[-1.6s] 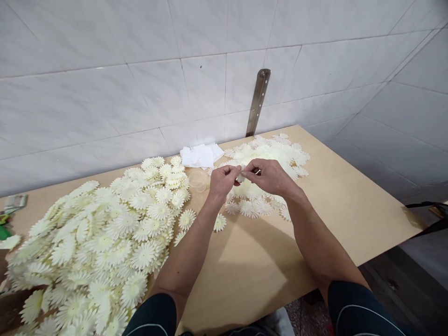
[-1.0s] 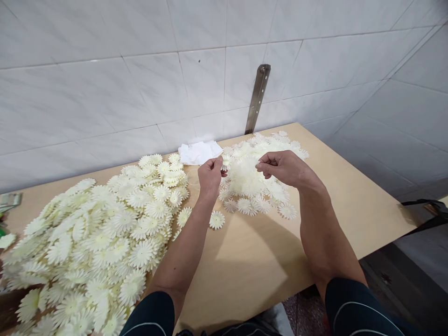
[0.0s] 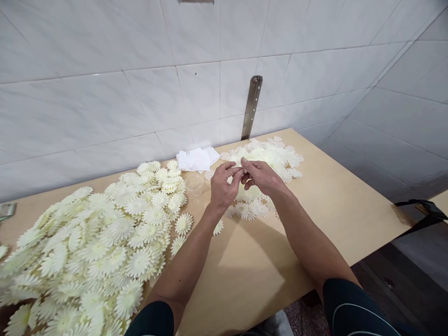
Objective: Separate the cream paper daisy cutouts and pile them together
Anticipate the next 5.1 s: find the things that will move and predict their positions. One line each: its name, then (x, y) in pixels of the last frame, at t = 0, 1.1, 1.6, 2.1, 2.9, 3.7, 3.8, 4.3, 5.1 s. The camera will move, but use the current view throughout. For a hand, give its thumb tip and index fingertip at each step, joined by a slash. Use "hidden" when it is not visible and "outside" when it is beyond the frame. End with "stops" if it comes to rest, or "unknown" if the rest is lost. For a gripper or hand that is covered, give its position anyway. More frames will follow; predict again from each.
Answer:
left hand: (240, 170)/(245, 172) (231, 169)/(232, 167) (241, 167)/(236, 172) (225, 158)/(221, 167) (236, 169)/(229, 168) (235, 164)/(230, 167) (235, 162)/(230, 167) (244, 166)/(235, 172) (234, 159)/(234, 168)
right hand: (234, 156)/(240, 174) (240, 155)/(250, 171) (229, 175)/(244, 181) (232, 175)/(244, 183) (254, 156)/(255, 152) (239, 161)/(252, 173) (240, 160)/(254, 172) (238, 163)/(251, 174) (234, 161)/(249, 176)

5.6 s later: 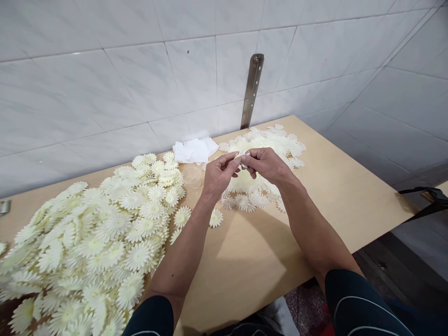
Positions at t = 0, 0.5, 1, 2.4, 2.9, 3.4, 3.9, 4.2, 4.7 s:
stack of cream paper daisy cutouts: (241, 161) (235, 163) (229, 160) (240, 163) stops
left hand: (244, 157)/(240, 156) (233, 150)/(229, 163) (225, 150)/(225, 160) (239, 156)/(237, 160) (240, 156)/(237, 163) (235, 153)/(234, 161) stops
right hand: (233, 155)/(247, 167) (236, 164)/(245, 172) (249, 164)/(258, 169) (234, 159)/(245, 165) (234, 157)/(247, 166) (238, 156)/(250, 165) (239, 146)/(252, 162) (236, 152)/(244, 160) (243, 143)/(255, 164)

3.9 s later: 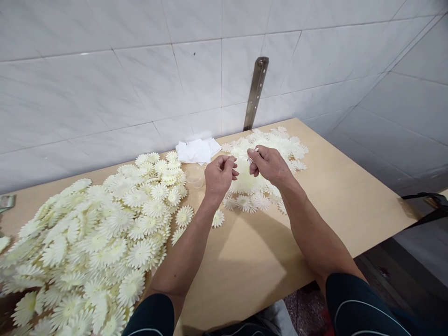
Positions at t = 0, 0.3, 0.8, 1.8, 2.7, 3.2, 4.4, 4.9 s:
left hand: (236, 154)/(236, 161) (236, 154)/(235, 161) (236, 156)/(237, 162) (235, 156)/(234, 163) (227, 157)/(230, 160) (232, 160)/(236, 157) stops
right hand: (243, 147)/(255, 163) (239, 152)/(247, 161) (247, 144)/(258, 165) (239, 168)/(252, 172) (250, 151)/(262, 157) (255, 144)/(267, 155) (236, 148)/(249, 169) (236, 148)/(249, 170)

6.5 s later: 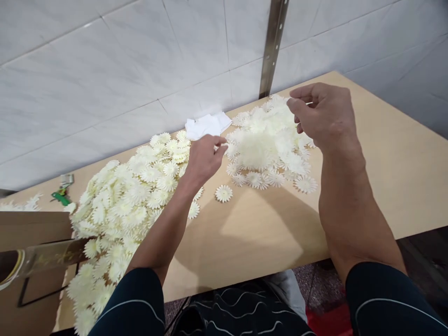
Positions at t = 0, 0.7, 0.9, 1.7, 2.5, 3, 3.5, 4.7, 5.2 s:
stack of cream paper daisy cutouts: (223, 193) (226, 179) (224, 181) (225, 182) (223, 179) (218, 175) (217, 177) (226, 179) (225, 178)
left hand: (225, 146)/(227, 144) (225, 171)/(223, 176) (223, 171)/(223, 178) (225, 177)/(228, 176) (222, 175)/(225, 169) (221, 175)/(222, 168) (219, 168)/(219, 171) (225, 172)/(225, 172) (229, 172)/(227, 174)
right hand: (291, 104)/(288, 99) (226, 165)/(229, 176) (219, 161)/(217, 166) (206, 163)/(209, 161) (205, 165)/(204, 166) (201, 150)/(207, 150) (219, 168)/(228, 164) (227, 163)/(240, 183) (228, 166)/(239, 180)

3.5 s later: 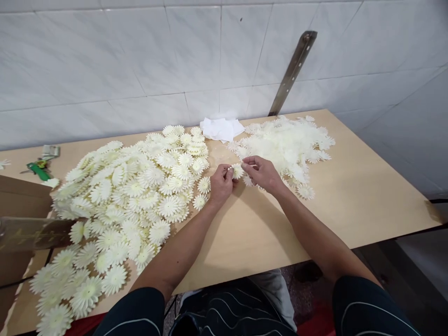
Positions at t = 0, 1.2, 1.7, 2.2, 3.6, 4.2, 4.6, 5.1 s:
stack of cream paper daisy cutouts: (237, 171) (246, 173) stops
left hand: (235, 165)/(232, 168) (244, 168)/(238, 171) (244, 170)/(239, 173) (240, 171)/(238, 172) (243, 169)/(240, 174) (248, 172)/(241, 173) (244, 172)/(239, 174) (244, 171)/(238, 175)
right hand: (238, 164)/(242, 163) (246, 161)/(252, 182) (245, 164)/(252, 179) (257, 158)/(261, 173) (241, 170)/(256, 181) (245, 166)/(250, 183) (255, 159)/(262, 173) (255, 160)/(259, 163)

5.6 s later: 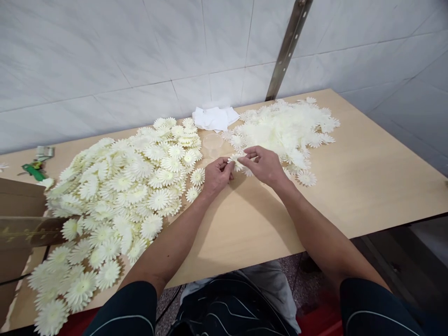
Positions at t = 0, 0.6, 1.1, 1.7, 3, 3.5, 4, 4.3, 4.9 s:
right hand: (235, 155)/(243, 154) (234, 161)/(243, 166) (240, 158)/(252, 169) (246, 148)/(254, 164) (238, 161)/(248, 171) (230, 162)/(243, 164) (240, 164)/(239, 163) (241, 156)/(247, 160) (254, 130)/(255, 143)

